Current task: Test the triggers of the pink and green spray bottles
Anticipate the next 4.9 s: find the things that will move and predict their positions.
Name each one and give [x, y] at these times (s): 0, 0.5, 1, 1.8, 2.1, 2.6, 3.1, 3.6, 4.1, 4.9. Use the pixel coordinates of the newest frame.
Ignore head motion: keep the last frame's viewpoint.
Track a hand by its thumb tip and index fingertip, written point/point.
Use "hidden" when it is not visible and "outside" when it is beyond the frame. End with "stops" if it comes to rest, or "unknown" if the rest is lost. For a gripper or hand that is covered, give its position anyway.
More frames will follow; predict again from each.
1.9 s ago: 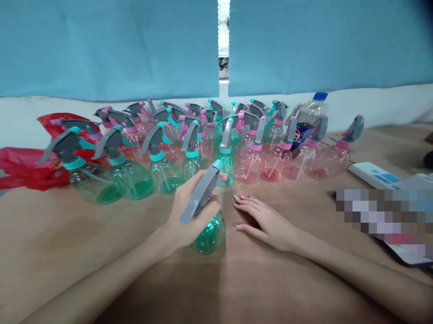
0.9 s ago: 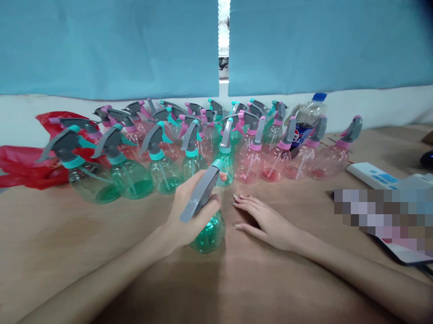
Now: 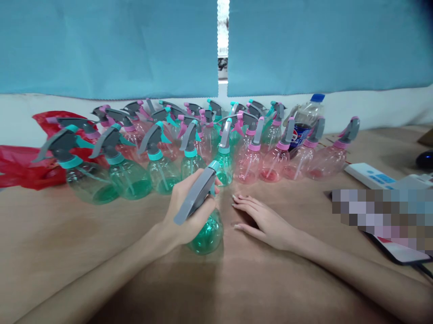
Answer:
left hand: [212, 198]/[218, 191] [217, 200]/[225, 179] [215, 197]/[223, 178] [216, 197]/[223, 180] [218, 197]/[223, 181] [214, 202]/[222, 191] [214, 200]/[219, 197] [214, 198]/[222, 182] [214, 194]/[221, 178] [215, 196]/[221, 179]

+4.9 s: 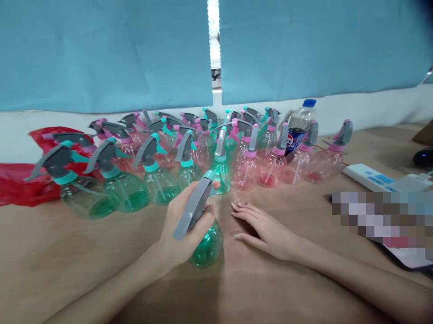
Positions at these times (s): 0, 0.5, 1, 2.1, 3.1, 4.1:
left hand: [212, 207]/[218, 189] [212, 209]/[220, 194] [208, 212]/[217, 203] [212, 207]/[220, 192] [212, 209]/[219, 191] [209, 210]/[216, 208]

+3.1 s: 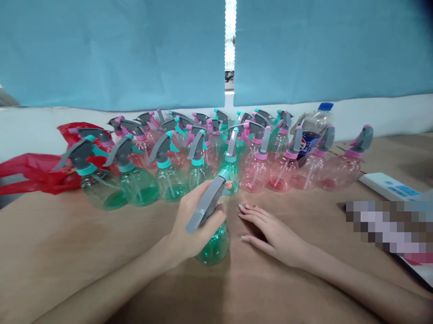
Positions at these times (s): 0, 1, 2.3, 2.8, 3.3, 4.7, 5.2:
green spray bottle with gray head: [211, 234] [208, 236] [214, 234] [213, 235] [212, 227] hidden [56, 198]
green spray bottle with gray head: [95, 179] [95, 179] [95, 179] [95, 179] [95, 179] [95, 179] [95, 191]
left hand: [222, 207]/[229, 191] [219, 208]/[226, 206] [223, 207]/[231, 185] [232, 205]/[229, 181] [228, 237]/[217, 199] unknown
right hand: [245, 241]/[238, 218] [245, 241]/[238, 218] [245, 240]/[239, 217] [245, 239]/[239, 217] [244, 236]/[240, 219] [78, 195]/[110, 173] [65, 197]/[103, 184]

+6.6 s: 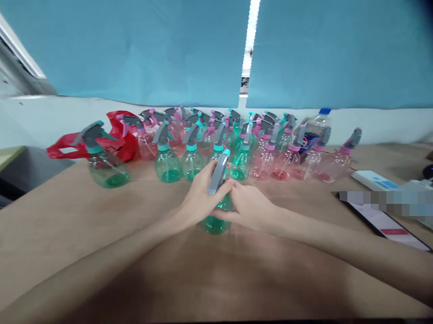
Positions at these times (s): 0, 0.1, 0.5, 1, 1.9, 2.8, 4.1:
green spray bottle with gray head: [217, 202] [224, 201] [232, 195] [233, 193] stops
left hand: [231, 181]/[231, 167] [237, 181]/[240, 169] [241, 179]/[252, 164] [239, 179]/[246, 177] [241, 177]/[245, 172] [243, 177]/[249, 165] [241, 178]/[248, 165]
right hand: [208, 212]/[214, 189] [222, 214]/[227, 191] [255, 213]/[250, 193] [248, 209]/[241, 192] stops

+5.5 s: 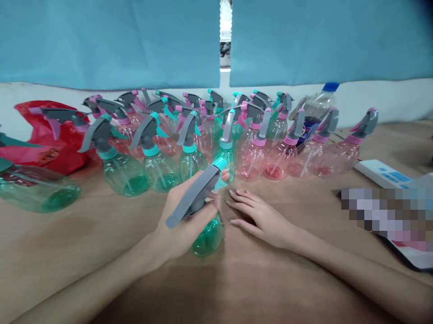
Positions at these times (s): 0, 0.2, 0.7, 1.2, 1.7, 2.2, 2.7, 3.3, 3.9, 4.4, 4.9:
left hand: [219, 201]/[223, 193] [218, 200]/[220, 194] [217, 196]/[223, 175] [218, 196]/[222, 176] [217, 197]/[223, 177] [217, 200]/[221, 177] [214, 206]/[222, 189] [213, 209]/[226, 186] [215, 206]/[225, 184] stops

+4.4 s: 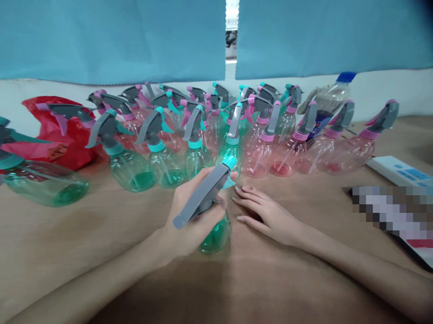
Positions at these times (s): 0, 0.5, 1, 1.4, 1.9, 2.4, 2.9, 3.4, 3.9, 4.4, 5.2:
left hand: [223, 203]/[235, 179] [224, 202]/[234, 178] [223, 202]/[236, 179] [222, 201]/[233, 180] [219, 202]/[228, 191] [222, 200]/[227, 190] [222, 196]/[228, 173] [224, 196]/[229, 172] [224, 195]/[229, 172] [223, 196]/[228, 172] [223, 198]/[226, 190]

